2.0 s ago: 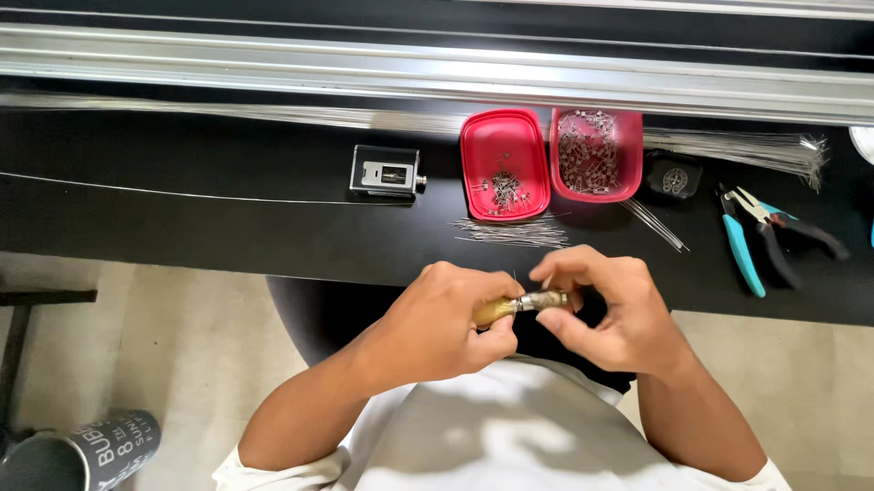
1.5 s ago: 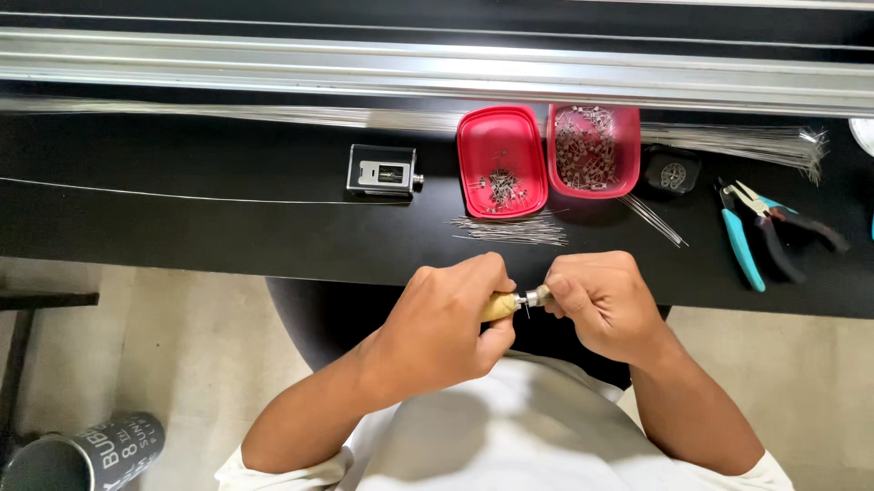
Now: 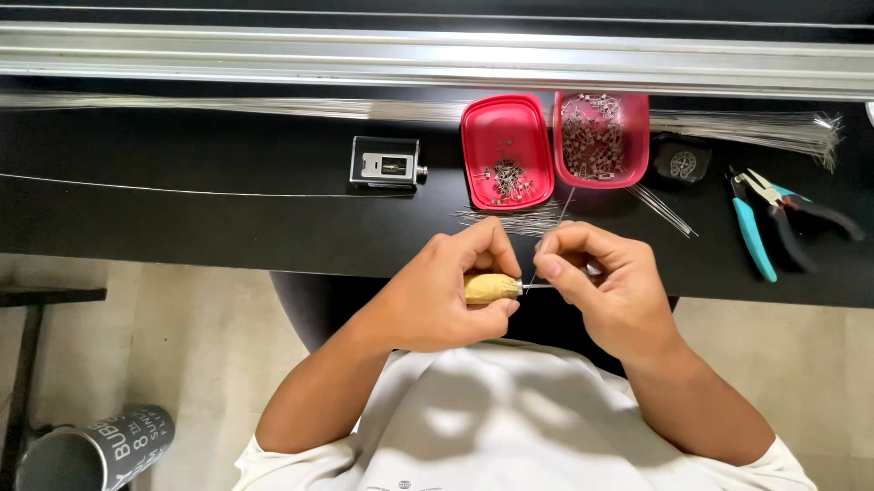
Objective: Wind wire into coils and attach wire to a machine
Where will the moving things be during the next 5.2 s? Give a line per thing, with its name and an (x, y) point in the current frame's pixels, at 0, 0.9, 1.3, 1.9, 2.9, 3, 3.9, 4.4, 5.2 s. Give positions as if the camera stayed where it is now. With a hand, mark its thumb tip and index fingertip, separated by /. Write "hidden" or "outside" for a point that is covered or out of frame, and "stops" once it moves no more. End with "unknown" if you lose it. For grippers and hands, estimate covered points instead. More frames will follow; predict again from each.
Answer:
wooden-handled coiling rod: (493, 288) (490, 274) (489, 282) (517, 306) (517, 289) (513, 292) (463, 218) (453, 257) (503, 286)
short wood and metal winding cap: hidden (569, 238) (568, 275) (562, 295) (562, 277) (563, 277) (556, 222) (565, 241) (583, 275)
short wire piece: (553, 235) (517, 272) (517, 288) (551, 313) (545, 292) (535, 284) hidden hidden hidden
left hand: (506, 309)/(512, 277) (512, 296)/(518, 271) (498, 301)/(506, 287) (525, 310)/(541, 292) (519, 296)/(536, 277) (521, 297)/(527, 293) (473, 230)/(502, 205) (469, 269)/(458, 243) (524, 306)/(516, 272)
right hand: (548, 255)/(545, 261) (565, 256)/(540, 235) (569, 289)/(567, 277) (598, 267)/(588, 320) (585, 256)/(573, 305) (584, 277)/(549, 263) (551, 234)/(552, 213) (554, 216)/(551, 219) (533, 269)/(537, 276)

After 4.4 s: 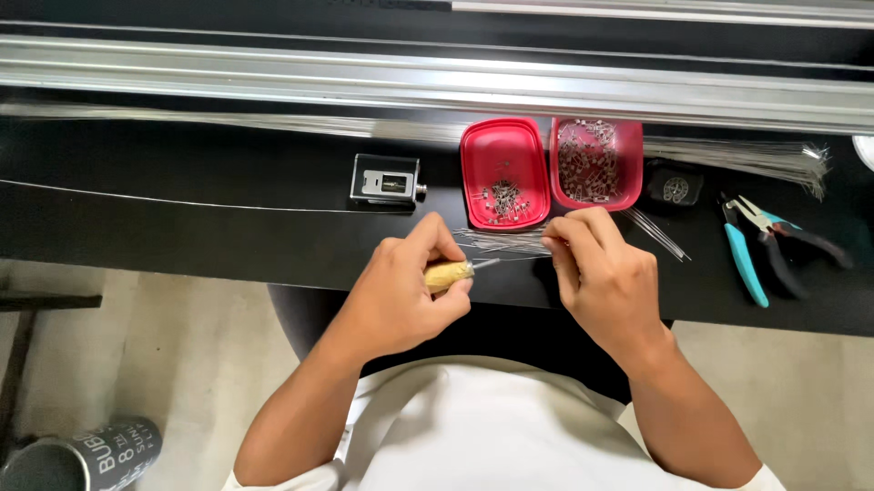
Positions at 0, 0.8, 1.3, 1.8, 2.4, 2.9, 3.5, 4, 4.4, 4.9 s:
wooden-handled coiling rod: (449, 274) (498, 305) (510, 336) (481, 301) (506, 315) (503, 310) (504, 310) (475, 275) (454, 223) (471, 282)
short wood and metal winding cap: (560, 261) (577, 296) (569, 294) (559, 292) (555, 305) (553, 306) (551, 300) (609, 243) (604, 261) (597, 283)
short wire piece: (526, 244) (540, 251) (533, 287) (511, 321) (531, 311) (526, 297) (525, 294) (500, 272) hidden hidden
left hand: (465, 287)/(454, 261) (518, 325)/(511, 291) (505, 331)/(533, 325) (496, 317)/(499, 304) (509, 318)/(530, 301) (510, 328)/(521, 298) (510, 318)/(516, 314) (485, 297)/(491, 251) (467, 233)/(495, 197) (484, 299)/(483, 271)
right hand: (550, 237)/(547, 239) (528, 289)/(532, 295) (538, 260)/(537, 274) (559, 303)/(555, 291) (587, 281)/(569, 330) (536, 311)/(538, 294) (538, 312)/(540, 285) (586, 261)/(599, 249) (537, 252)/(536, 237) (555, 233)/(550, 234)

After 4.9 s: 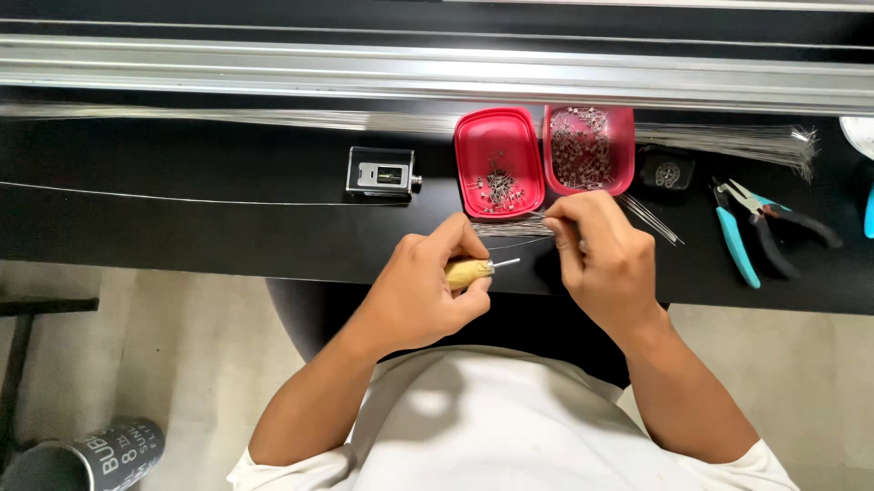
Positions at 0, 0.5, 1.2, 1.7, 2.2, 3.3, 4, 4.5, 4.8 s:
wooden-handled coiling rod: (467, 271) (493, 308) (507, 326) (484, 311) (501, 314) (509, 321) (477, 275) (448, 231) (456, 279)
short wood and metal winding cap: (591, 268) (584, 291) (571, 296) (559, 300) (548, 308) (552, 307) (608, 260) (597, 273) (591, 280)
short wire piece: (537, 215) (542, 254) (535, 276) (516, 317) (526, 312) (535, 318) (505, 271) hidden hidden
left hand: (481, 287)/(479, 260) (508, 331)/(510, 300) (503, 322)/(533, 315) (494, 330)/(501, 313) (512, 329)/(508, 278) (503, 329)/(526, 305) (492, 295)/(499, 244) (463, 240)/(478, 188) (469, 295)/(466, 270)
right hand: (549, 221)/(544, 222) (532, 283)/(531, 287) (532, 273)/(527, 288) (576, 314)/(573, 305) (548, 315)/(540, 292) (583, 294)/(567, 325) (591, 283)/(599, 260) (533, 234)/(532, 232) (542, 224)/(541, 226)

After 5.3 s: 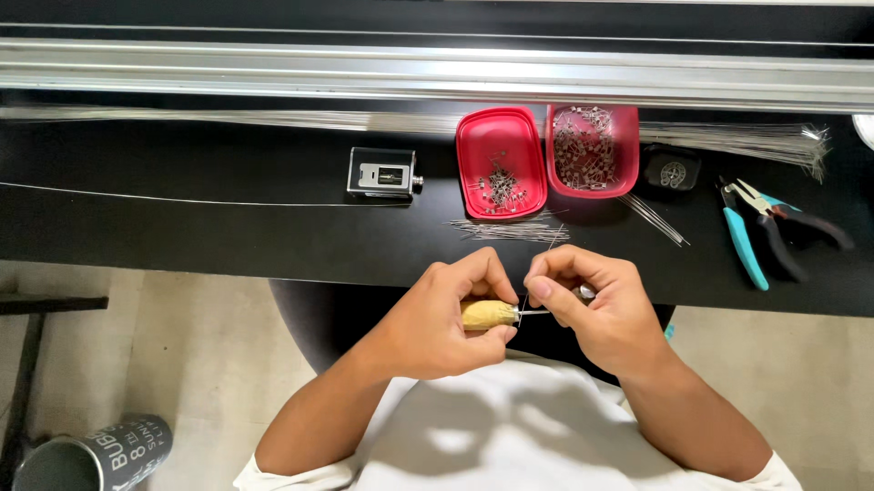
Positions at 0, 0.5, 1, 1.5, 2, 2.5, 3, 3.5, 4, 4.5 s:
wooden-handled coiling rod: (489, 314) (494, 319) (493, 315) (477, 314) (494, 324) (491, 318) (497, 322) (481, 306) (454, 224) (480, 292)
short wood and metal winding cap: (584, 292) (586, 300) (564, 277) (553, 307) (540, 313) (543, 313) (546, 310) (575, 290) (591, 281) (606, 273)
short wire piece: (545, 256) (537, 269) (517, 312) (501, 313) (527, 338) (515, 296) (520, 315) (510, 305) hidden hidden
left hand: (503, 332)/(508, 302) (511, 338)/(509, 309) (502, 327)/(510, 311) (491, 329)/(494, 316) (499, 342)/(519, 315) (502, 331)/(516, 313) (501, 326)/(526, 312) (495, 322)/(499, 296) (468, 234)/(492, 184) (496, 311)/(497, 279)
right hand: (536, 282)/(532, 284) (531, 292)/(532, 294) (543, 281)/(526, 286) (556, 315)/(547, 304) (565, 303)/(552, 337) (538, 314)/(532, 289) (559, 296)/(539, 310) (571, 296)/(573, 287) (537, 237)/(536, 234) (569, 249)/(563, 256)

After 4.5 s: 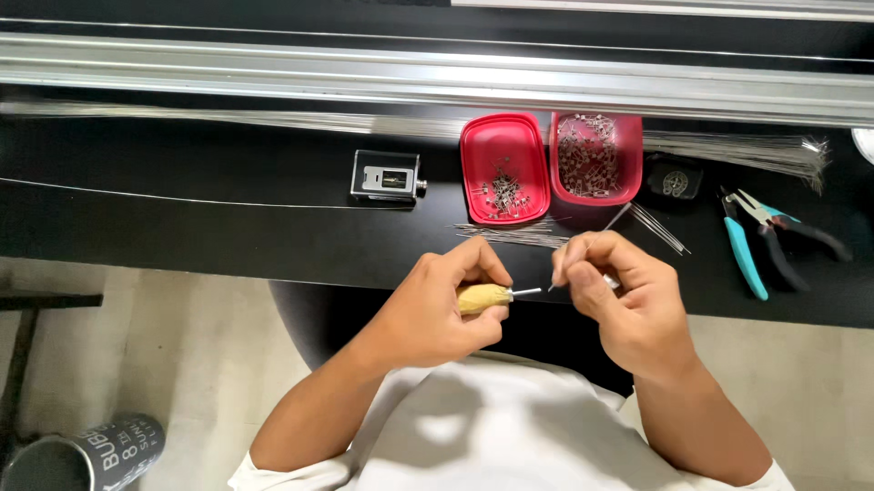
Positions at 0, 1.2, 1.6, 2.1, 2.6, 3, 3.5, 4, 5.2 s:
wooden-handled coiling rod: (483, 296) (476, 313) (495, 325) (503, 322) (502, 324) (494, 314) (479, 284) (462, 236) hidden
short wood and metal winding cap: (609, 280) (556, 310) (543, 328) (539, 322) (548, 317) (539, 310) (603, 267) (582, 216) (631, 219)
short wire piece: (591, 244) (504, 319) (526, 344) (529, 336) (524, 318) (517, 308) (505, 278) hidden hidden
left hand: (499, 315)/(501, 283) (490, 326)/(490, 315) (507, 335)/(508, 325) (511, 332)/(517, 291) (507, 330)/(517, 320) (498, 318)/(503, 318) (486, 299)/(506, 246) (471, 239)/(482, 215) unknown
right hand: (573, 255)/(566, 262) (553, 326)/(552, 318) (559, 308)/(534, 290) (538, 319)/(532, 298) (548, 312)/(532, 285) (532, 318)/(537, 289) (590, 282)/(602, 264) (569, 225)/(577, 212) (854, 212)/(769, 157)

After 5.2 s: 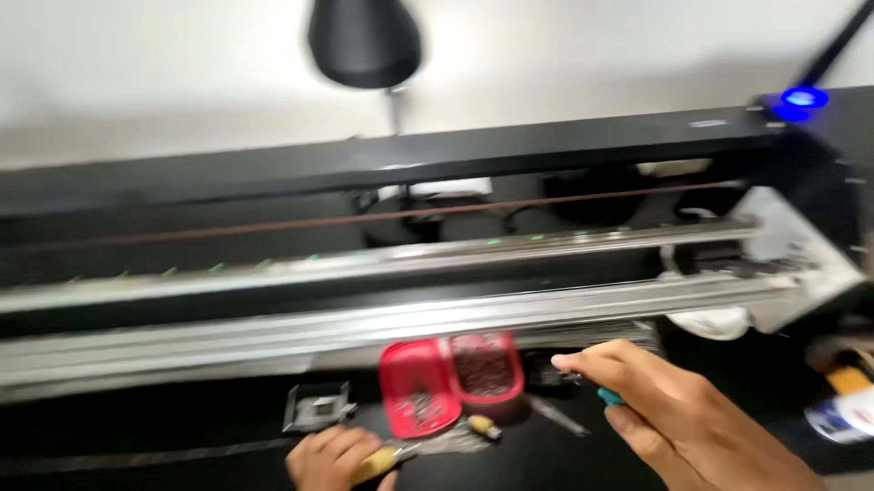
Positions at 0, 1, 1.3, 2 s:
right hand: (604, 400)/(557, 366) outside outside outside

